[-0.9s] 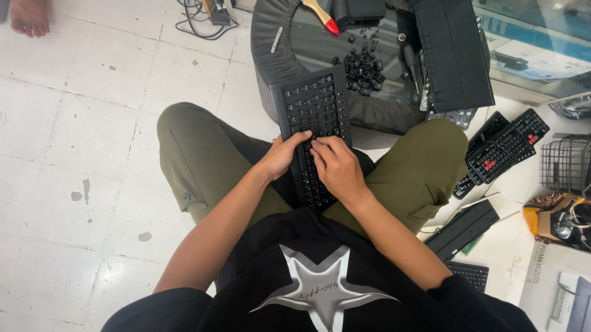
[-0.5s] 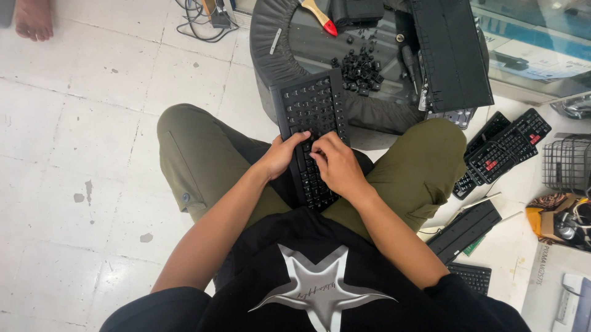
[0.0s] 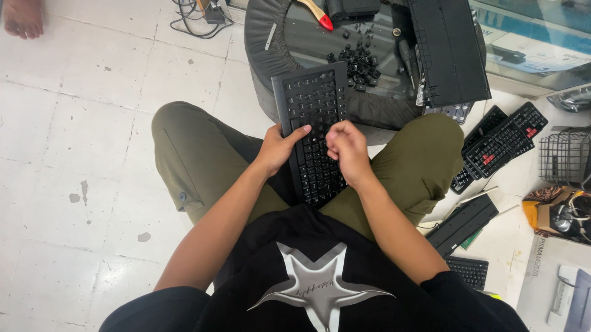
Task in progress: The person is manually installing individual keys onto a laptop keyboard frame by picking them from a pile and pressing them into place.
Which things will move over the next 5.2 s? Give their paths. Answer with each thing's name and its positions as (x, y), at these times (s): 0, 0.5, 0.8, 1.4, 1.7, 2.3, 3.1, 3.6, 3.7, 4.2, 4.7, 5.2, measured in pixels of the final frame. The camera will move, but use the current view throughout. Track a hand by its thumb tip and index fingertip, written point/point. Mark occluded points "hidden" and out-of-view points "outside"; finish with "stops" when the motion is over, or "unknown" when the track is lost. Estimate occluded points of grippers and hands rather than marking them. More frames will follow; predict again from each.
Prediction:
black keyboard: (316, 133) (315, 133) (312, 133) (310, 133) (311, 133) (310, 134) (309, 134) (309, 134) (308, 133) (312, 136) (310, 133) (297, 128)
handful of black keycaps: hidden hidden hidden hidden hidden hidden hidden hidden hidden (352, 146) (347, 150) (343, 155)
left hand: (314, 125)/(305, 129) (315, 122)/(310, 133) (305, 122)/(305, 134) (310, 117)/(309, 134) (307, 118)/(306, 133) (306, 116)/(299, 125) (302, 118)/(297, 126) (304, 119)/(300, 130) (310, 114)/(306, 126) (316, 140)/(313, 142) (307, 131)/(305, 138) (291, 118)/(294, 129)
right hand: (332, 136)/(331, 137) (304, 150)/(305, 141) (303, 149)/(302, 142) (301, 148)/(301, 142) (300, 150)/(302, 147) (334, 129)/(330, 139) (303, 156)/(301, 151) (304, 157)/(302, 151) (311, 146)/(311, 138) (355, 125)/(355, 134) (311, 144)/(310, 137) (337, 131)/(336, 131)

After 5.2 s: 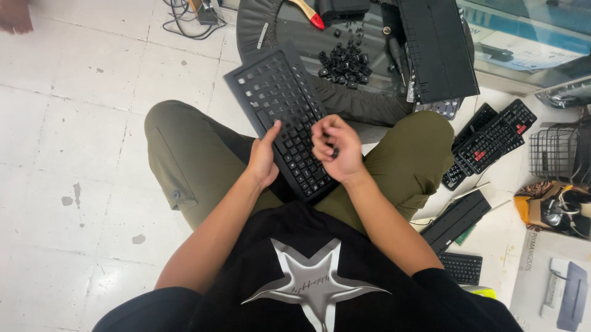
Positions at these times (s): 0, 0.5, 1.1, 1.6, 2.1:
handful of black keycaps: (333, 149) hidden hidden (334, 132) hidden
left hand: (282, 114)/(285, 125) (279, 118)/(284, 127) (278, 125)/(277, 136) (288, 118)/(287, 126) (289, 124)/(290, 129)
right hand: (327, 126)/(326, 126) (293, 142)/(293, 130) (294, 140)/(297, 135) (337, 125)/(330, 118) (301, 136)/(307, 125)

